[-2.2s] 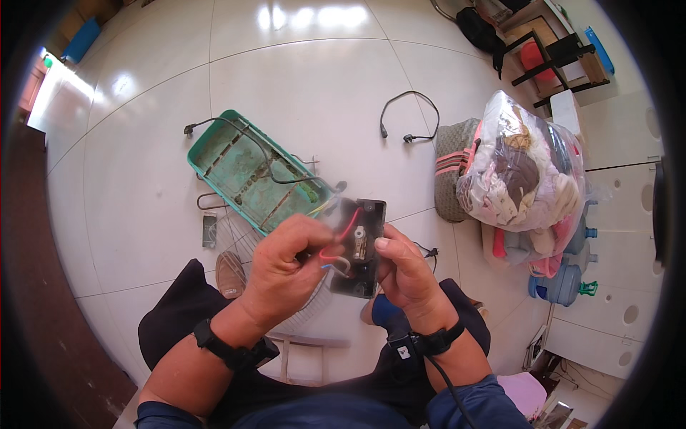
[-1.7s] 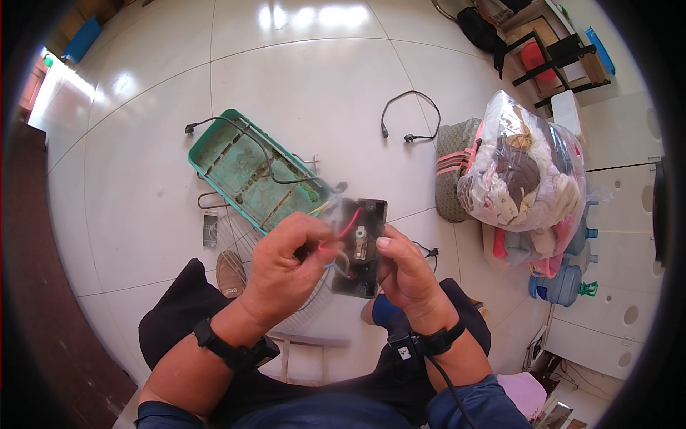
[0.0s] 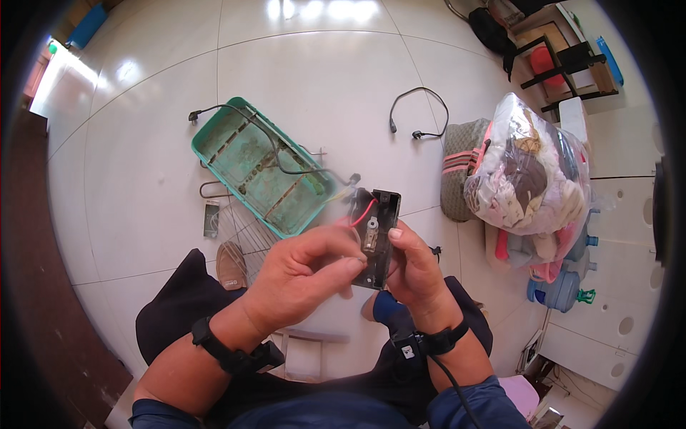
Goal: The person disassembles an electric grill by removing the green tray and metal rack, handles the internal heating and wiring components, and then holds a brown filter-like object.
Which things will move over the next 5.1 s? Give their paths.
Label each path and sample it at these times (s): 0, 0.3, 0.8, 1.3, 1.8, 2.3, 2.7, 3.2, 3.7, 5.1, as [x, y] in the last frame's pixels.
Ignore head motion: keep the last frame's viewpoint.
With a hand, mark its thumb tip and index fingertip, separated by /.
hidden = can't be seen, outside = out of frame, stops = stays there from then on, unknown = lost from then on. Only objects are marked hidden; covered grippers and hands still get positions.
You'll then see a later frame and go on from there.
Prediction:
black control box with wires and power cord: [374, 238] [375, 239] [375, 237] [375, 236] [374, 236] [374, 233] [375, 233] [376, 232] [374, 231] [394, 219]
left hand: [354, 265]/[361, 261] [355, 270]/[357, 266] [357, 280]/[361, 273] [358, 282]/[360, 272] [359, 286]/[365, 281] [370, 301]/[375, 298] [366, 297]/[369, 296] [345, 271]/[349, 263] [333, 254]/[339, 247] [288, 206]/[296, 193]
right hand: [394, 229]/[365, 215] [393, 228]/[365, 213] [392, 229]/[366, 212] [392, 226]/[366, 210] [392, 226]/[368, 209] [394, 225]/[366, 212] [394, 224]/[367, 209] [394, 223]/[370, 209] [394, 222]/[372, 210] [418, 211]/[385, 198]

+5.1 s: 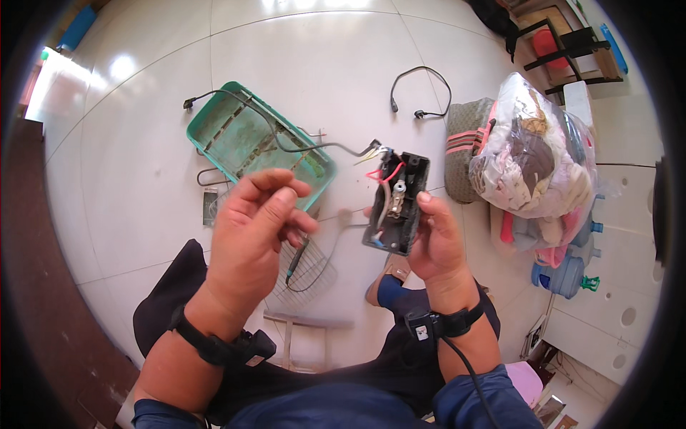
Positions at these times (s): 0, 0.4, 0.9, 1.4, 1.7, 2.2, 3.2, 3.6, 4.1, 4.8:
black control box with wires and power cord: [398, 202] [412, 197] [427, 192] [441, 240] [430, 281] [518, 242] [453, 206] [421, 226] [424, 223] [501, 183]
left hand: [283, 190]/[291, 176] [235, 164]/[244, 150] [209, 158]/[223, 142] [283, 191]/[280, 137] [307, 217]/[321, 174] [282, 197]/[286, 189] [286, 175]/[298, 148] [351, 230]/[359, 217] [360, 237]/[359, 225] [326, 211]/[322, 202]
right hand: [423, 192]/[388, 180] [444, 186]/[403, 172] [457, 184]/[417, 165] [487, 233]/[400, 207] [473, 275]/[386, 246] [560, 237]/[505, 170] [491, 200]/[422, 161] [453, 213]/[393, 187] [457, 206]/[394, 185] [534, 184]/[481, 138]

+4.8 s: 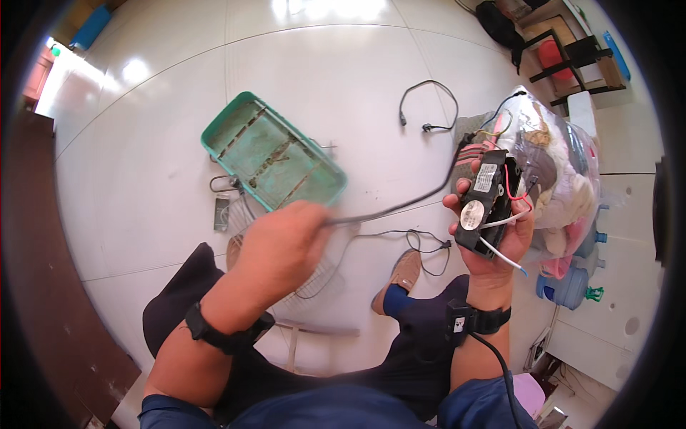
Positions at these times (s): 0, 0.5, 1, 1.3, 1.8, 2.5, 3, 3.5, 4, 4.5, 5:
black control box with wires and power cord: [489, 203] [493, 211] [475, 231] [411, 262] [408, 256] [404, 236] [450, 209] [488, 201] [385, 239] [334, 240] [376, 212]
left hand: [328, 227]/[324, 219] [313, 220]/[311, 214] [309, 253]/[313, 232] [354, 236]/[360, 183] [347, 234]/[352, 230] [356, 238]/[359, 236] [360, 262]/[362, 233] [274, 175]/[271, 163] [304, 189]/[318, 173] [330, 152]/[358, 153] [253, 117]/[283, 126]
right hand: [523, 203]/[474, 159] [528, 194]/[476, 166] [513, 208]/[452, 184] [432, 245]/[385, 235] [413, 238]/[381, 230] [407, 217]/[390, 203] [472, 184]/[448, 183] [504, 180]/[485, 171] [398, 216]/[384, 216] [369, 234]/[362, 177] [332, 241]/[333, 200]

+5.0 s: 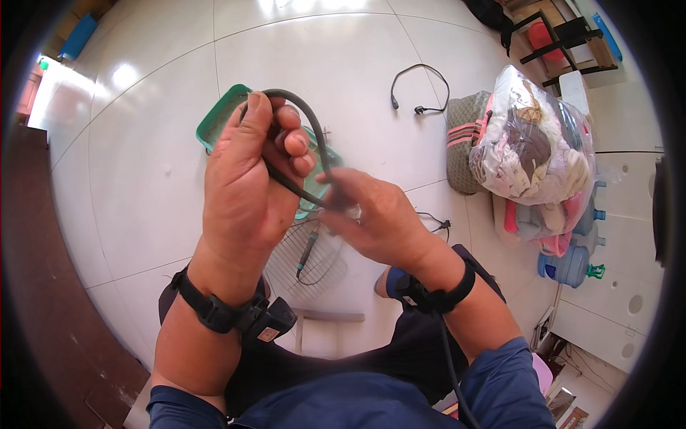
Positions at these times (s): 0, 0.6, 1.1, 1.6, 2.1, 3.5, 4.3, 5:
black control box with wires and power cord: [369, 184] [400, 164] [413, 160] [414, 159] [402, 162] stops
left hand: [244, 96]/[273, 102] [213, 100]/[242, 94] [216, 109]/[239, 99] [218, 112]/[240, 102] [213, 112]/[236, 102] [232, 119]/[245, 117] [235, 125]/[249, 124] [245, 132]/[251, 128]
right hand: [327, 216]/[325, 175] [449, 139]/[448, 127] [455, 138]/[457, 133] [469, 142]/[474, 142] [449, 142]/[459, 141] [332, 247]/[336, 243] [310, 237]/[320, 243] [313, 237]/[321, 238]

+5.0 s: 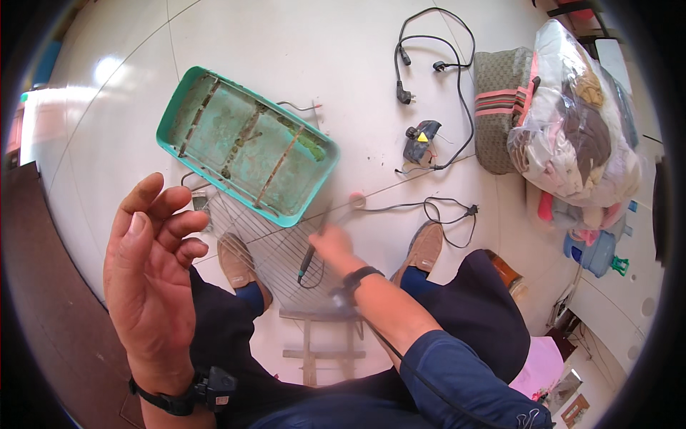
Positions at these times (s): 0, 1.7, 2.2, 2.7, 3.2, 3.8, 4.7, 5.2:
black and teal soldering iron: [311, 250] [393, 193] stops
left hand: [131, 213]/[160, 174] [367, 341]/[359, 302] [360, 332]/[355, 301] [354, 330]/[346, 304] [356, 329]/[342, 305] [355, 330]/[343, 306] [334, 289]/[332, 264] unknown
right hand: [312, 234]/[322, 232] [375, 323]/[363, 292] [339, 267]/[329, 251] [340, 268]/[326, 257] unknown

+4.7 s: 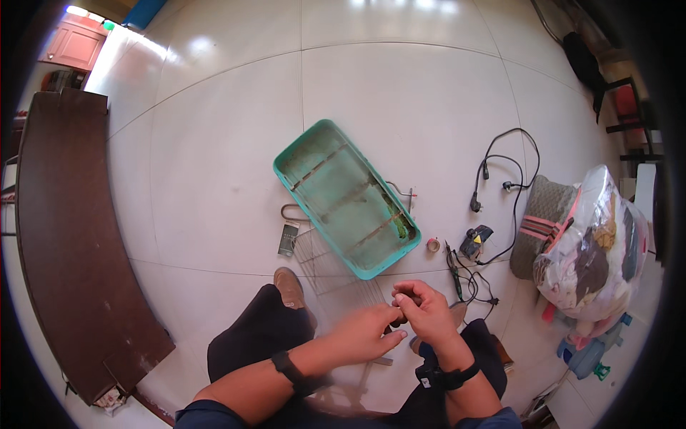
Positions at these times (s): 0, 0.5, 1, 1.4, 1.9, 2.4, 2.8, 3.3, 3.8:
left hand: [403, 334]/[403, 318] [128, 305]/[276, 294] unknown
right hand: [399, 297]/[396, 287] [176, 412]/[170, 314] unknown

